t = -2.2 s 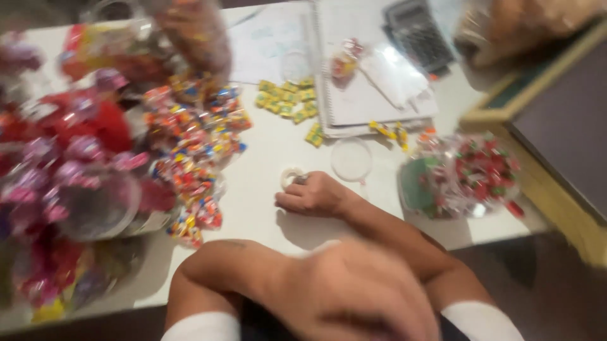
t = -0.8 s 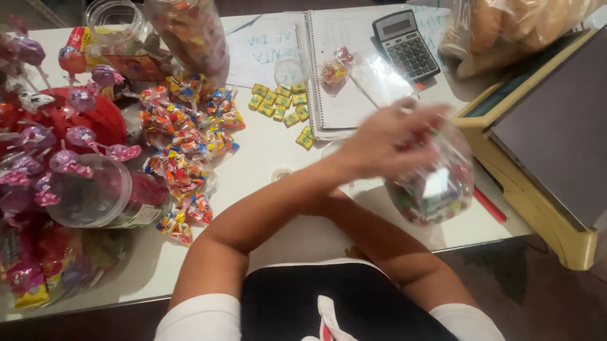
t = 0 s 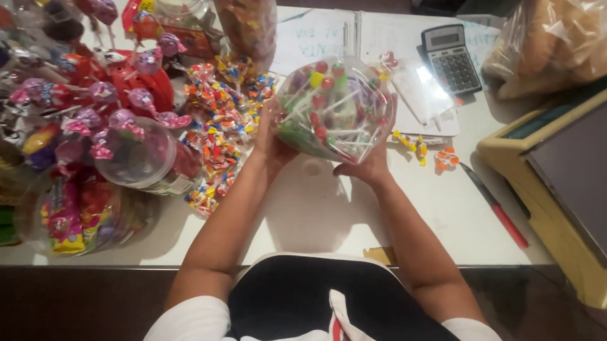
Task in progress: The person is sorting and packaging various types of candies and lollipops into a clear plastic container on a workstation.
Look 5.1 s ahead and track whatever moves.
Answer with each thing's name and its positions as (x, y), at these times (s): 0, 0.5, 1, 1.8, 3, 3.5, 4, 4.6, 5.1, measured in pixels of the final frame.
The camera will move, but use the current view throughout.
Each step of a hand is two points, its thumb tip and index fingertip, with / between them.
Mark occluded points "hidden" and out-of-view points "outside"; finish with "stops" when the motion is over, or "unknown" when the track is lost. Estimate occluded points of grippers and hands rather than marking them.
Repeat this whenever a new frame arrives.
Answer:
clear plastic lollipop jar with green label: (334, 109) (335, 113) (353, 108) (360, 105) (358, 103) (350, 109) (373, 98) (376, 95) (361, 104)
left hand: (284, 89)/(313, 91) (282, 102)/(316, 112) (282, 106)/(289, 102) (314, 132)/(310, 104) (304, 131)/(308, 113) (314, 164)/(324, 141) (299, 144)/(305, 129) (300, 131)/(302, 112) (319, 151)/(324, 121)
right hand: (336, 171)/(356, 122) (333, 161)/(404, 98) (333, 155)/(419, 98) (375, 136)/(417, 91) (375, 133)/(421, 90) (369, 137)/(406, 91) (387, 132)/(440, 93) (370, 135)/(438, 94) (389, 124)/(388, 102)

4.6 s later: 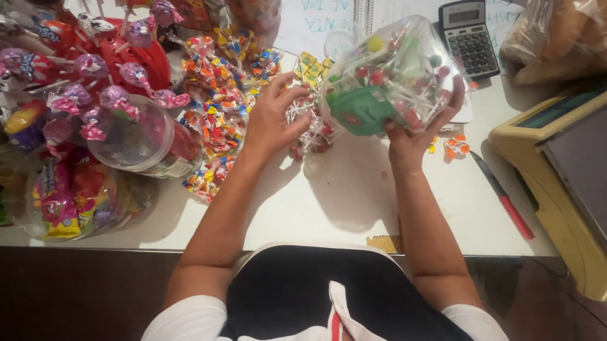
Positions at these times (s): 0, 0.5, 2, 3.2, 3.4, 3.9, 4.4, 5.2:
clear plastic lollipop jar with green label: (391, 78) (374, 87) (389, 81) (423, 75) (402, 78) (413, 77) (403, 77) (378, 89)
left hand: (307, 115)/(310, 94) (326, 136)/(332, 105) (327, 120)/(325, 119) (329, 124)/(330, 106) (340, 139)/(341, 123) (325, 123)/(325, 103) (309, 109)/(309, 105) (326, 120)/(327, 101)
right hand: (384, 122)/(461, 79) (404, 110)/(404, 86) (423, 102)/(405, 79) (460, 94)/(434, 70) (441, 94)/(420, 74) (449, 94)/(427, 71) (441, 94)/(421, 72) (416, 105)/(396, 83)

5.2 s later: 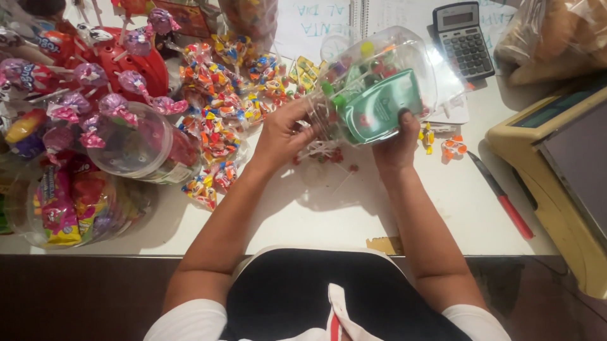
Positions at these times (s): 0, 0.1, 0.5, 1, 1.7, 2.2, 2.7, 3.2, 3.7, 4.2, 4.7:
clear plastic lollipop jar with green label: (373, 90) (370, 89) (396, 79) (447, 73) (511, 212) (517, 199) stops
stack of small clear plastic bags: (446, 81) (446, 81) (446, 81) (446, 81) (446, 81) (446, 81) (446, 81) (446, 81) (424, 77) (415, 101) (414, 106)
left hand: (322, 122)/(322, 103) (325, 123)/(325, 107) (309, 115)/(311, 104) (297, 119)/(302, 106) (306, 113)/(307, 109) (307, 118)/(308, 113) (305, 119)/(307, 115) (305, 117)/(306, 112) (313, 121)/(316, 115) (400, 99)/(396, 99) (403, 88)/(400, 92)
right hand: (410, 105)/(391, 84) (409, 104)/(390, 81) (441, 92)/(413, 67) (482, 90)/(433, 68) (518, 229)/(480, 198) (500, 231)/(453, 197) (404, 142)/(417, 122) (426, 90)/(468, 69) (422, 96)/(438, 98) (422, 107)/(441, 94) (405, 114)/(421, 98)

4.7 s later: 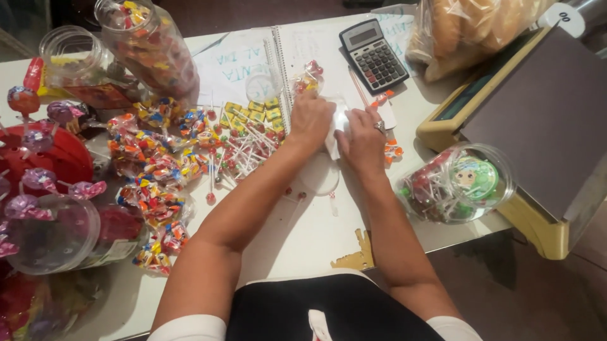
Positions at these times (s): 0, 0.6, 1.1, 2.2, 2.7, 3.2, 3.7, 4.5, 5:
stack of small clear plastic bags: (340, 123) (332, 122) (252, 140) stops
single small clear plastic bag: hidden (289, 88) (229, 108) (242, 143) (234, 131) (240, 132) (231, 131) (227, 121) (226, 121)
small red lollipop with white stick: hidden hidden hidden hidden hidden hidden hidden (277, 138) (277, 98)
left hand: (331, 106)/(330, 111) (286, 103)/(271, 91) (224, 121)/(205, 105) (213, 128)/(218, 145) (212, 127)/(195, 111) (235, 143)/(225, 140) (220, 136)/(207, 125) (224, 138)/(211, 122) (219, 136)/(205, 121)
right hand: (338, 130)/(347, 113) (334, 129)/(347, 111) (248, 116)/(249, 87) (265, 110)/(269, 133) (250, 119)/(265, 130) (246, 119)/(257, 135) (268, 136)/(269, 131) (270, 142)/(278, 135) (272, 100)/(284, 91)

